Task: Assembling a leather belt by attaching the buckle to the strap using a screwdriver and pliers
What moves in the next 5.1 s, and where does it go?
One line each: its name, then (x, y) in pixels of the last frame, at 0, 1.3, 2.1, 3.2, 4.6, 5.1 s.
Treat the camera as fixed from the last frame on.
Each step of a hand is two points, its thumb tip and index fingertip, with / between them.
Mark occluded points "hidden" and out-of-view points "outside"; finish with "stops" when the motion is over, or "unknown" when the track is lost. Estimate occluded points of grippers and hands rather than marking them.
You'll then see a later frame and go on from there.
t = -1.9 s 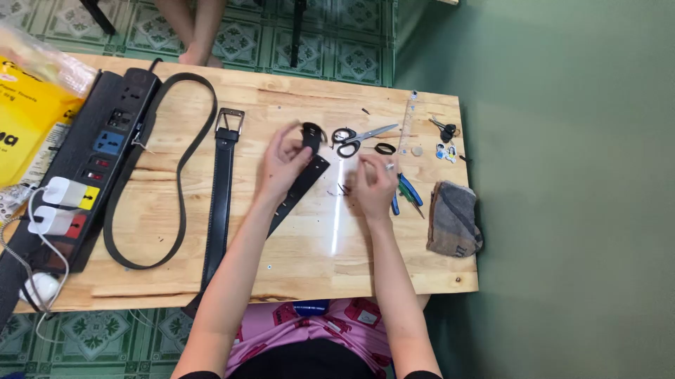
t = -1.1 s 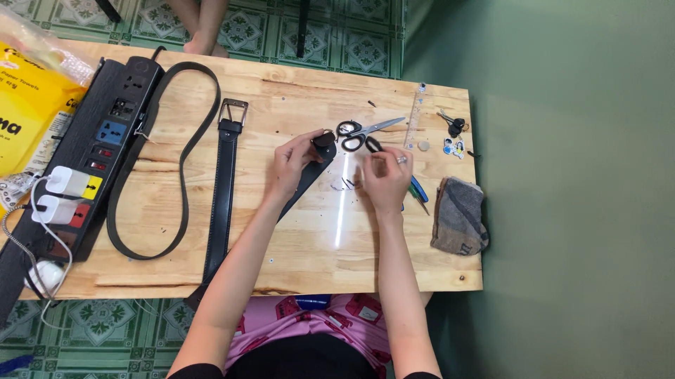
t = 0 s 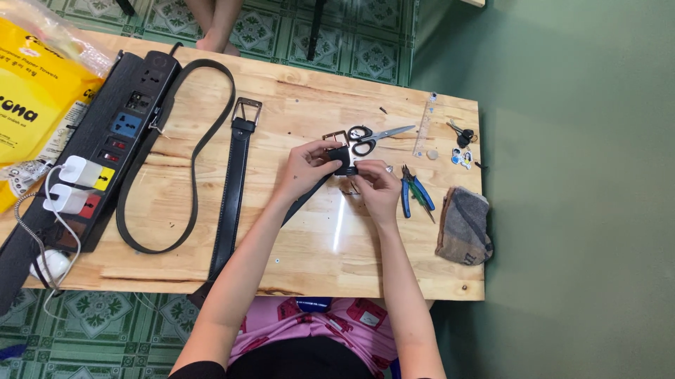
black leather belt strap with holes: (304, 198) (307, 196) (306, 197) (328, 164) (328, 172) (332, 168)
metal buckle with black leather tab: (336, 146) (333, 146) (339, 155) (342, 149) (355, 164) (355, 164)
left hand: (342, 164)/(342, 142) (342, 163)/(340, 138) (343, 168)/(342, 145) (349, 165)/(348, 149) (351, 179)/(350, 162) (346, 162)/(348, 157)

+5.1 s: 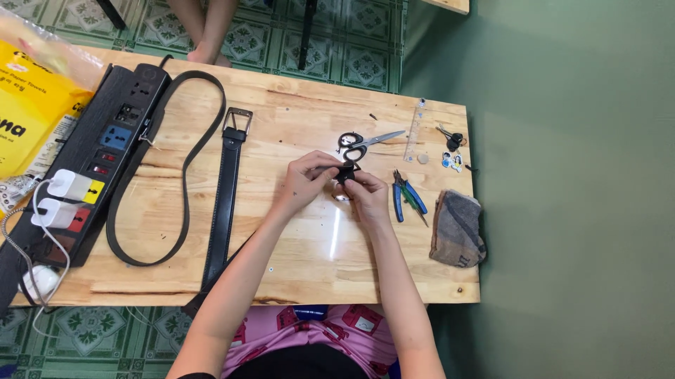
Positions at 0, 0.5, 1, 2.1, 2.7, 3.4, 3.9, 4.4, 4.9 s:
black leather belt strap with holes: (325, 174) (321, 172) (305, 208) (303, 207) (301, 207) (294, 211) stops
metal buckle with black leather tab: (348, 169) (357, 155) (363, 159) (342, 164) (341, 165) stops
small black leather keeper loop: (346, 175) (360, 159) (367, 161) (340, 169) (341, 168) (334, 168) stops
left hand: (339, 168)/(341, 162) (335, 174)/(328, 150) (340, 184)/(343, 172) (330, 177)/(335, 160) (338, 179)/(331, 162) (332, 178)/(331, 155) (333, 177)/(328, 153) (327, 182)/(327, 165) (330, 183)/(333, 166)
right hand: (345, 182)/(348, 176) (363, 172)/(376, 158) (364, 171)/(376, 151) (333, 181)/(353, 159) (336, 180)/(354, 162) (338, 183)/(347, 167) (330, 181)/(343, 164) (332, 180)/(344, 167) (336, 181)/(344, 168)

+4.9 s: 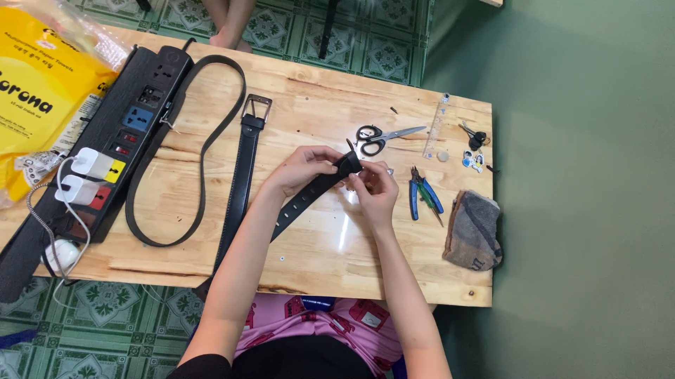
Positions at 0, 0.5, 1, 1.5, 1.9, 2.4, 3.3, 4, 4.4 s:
black leather belt strap with holes: (303, 199) (304, 199) (305, 198) (304, 198) (304, 199) (303, 199) (299, 192) (293, 193) (293, 190)
metal buckle with black leather tab: (351, 158) (351, 154) (350, 152) (349, 148) (349, 149) (350, 149) (336, 137) (331, 137) (330, 136)
small black leather keeper loop: (350, 163) (348, 161) (349, 158) (347, 157) (347, 158) (348, 158) (332, 144) stops
left hand: (344, 175)/(349, 159) (341, 175)/(345, 159) (339, 164)/(343, 157) (336, 161)/(339, 154) (337, 160)/(340, 154) (337, 160)/(340, 153) (328, 154)/(321, 149) (326, 155)/(331, 149) (324, 155)/(331, 149)
right hand: (350, 173)/(360, 161) (344, 177)/(350, 170) (354, 170)/(351, 167) (346, 173)/(345, 169) (346, 171)/(346, 168) (345, 171)/(345, 168) (380, 165)/(379, 155) (363, 133)/(362, 132) (362, 132)/(363, 130)

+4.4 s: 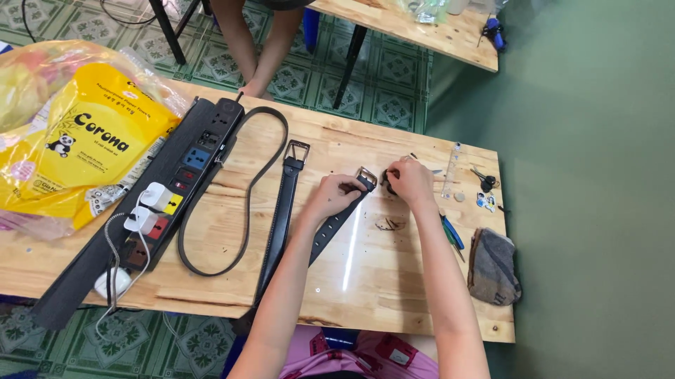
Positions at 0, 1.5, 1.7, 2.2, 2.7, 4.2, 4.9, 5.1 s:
metal buckle with black leather tab: (366, 178) (370, 179) (372, 179) (375, 183) (379, 188) (378, 189) stops
small black leather keeper loop: (364, 183) (366, 185) (369, 186) (373, 190) (376, 193) (376, 195) stops
left hand: (360, 194)/(366, 189) (362, 197)/(366, 192) (364, 196)/(369, 193) (366, 198)/(370, 194) (368, 204)/(364, 194) (369, 205)/(366, 199) (371, 209)/(377, 199) (373, 213)/(379, 200)
right hand: (389, 174)/(389, 173) (386, 196)/(388, 192) (381, 205)/(385, 199) (376, 210)/(378, 205) (375, 207)/(375, 203) (376, 203)/(382, 200) (374, 207)/(391, 205) (374, 208)/(390, 199)

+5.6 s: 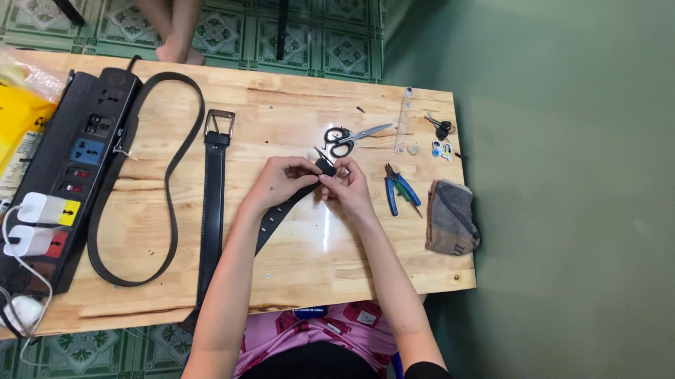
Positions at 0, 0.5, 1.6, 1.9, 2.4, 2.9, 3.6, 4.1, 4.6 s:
metal buckle with black leather tab: (326, 161) (325, 159) (310, 148) stops
small black leather keeper loop: (325, 167) (325, 165) (309, 154) (309, 154) (310, 156) (311, 155) (315, 157) (314, 157) hidden
small green screwdriver: (407, 195) (407, 195) hidden hidden hidden hidden (392, 177) (337, 152) (329, 156)
left hand: (320, 181)/(323, 170) (320, 180)/(323, 170) (308, 168)/(308, 158) (311, 166)/(308, 156) (311, 168)/(309, 157) (312, 169)/(310, 158) (313, 176)/(313, 167) (315, 173)/(314, 162) (318, 172)/(316, 161)
right hand: (319, 177)/(333, 167) (324, 174)/(334, 164) (395, 180)/(397, 177) (391, 182)/(392, 179) (394, 186)/(393, 176) (397, 188)/(395, 182) (386, 177)/(386, 164) (327, 151)/(324, 143) (320, 157)/(319, 151)

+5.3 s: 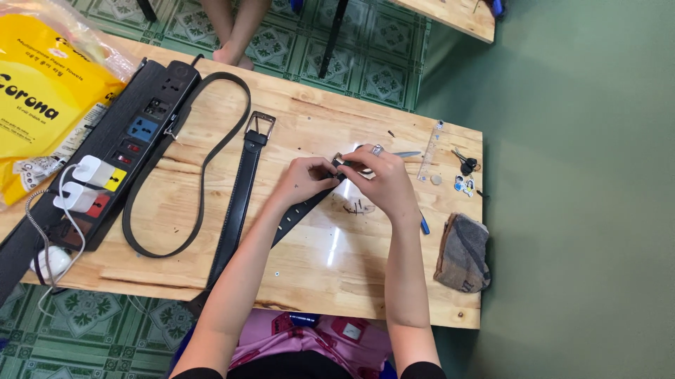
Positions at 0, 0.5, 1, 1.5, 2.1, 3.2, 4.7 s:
small green screwdriver: (353, 168) (354, 170) hidden hidden (340, 170) (332, 167) (347, 165)
right hand: (342, 166)/(342, 160) (342, 168)/(342, 161) (342, 175)/(337, 168) (335, 180)/(334, 177) (346, 163)/(332, 161) (336, 159)/(324, 157) (334, 165)/(340, 148)

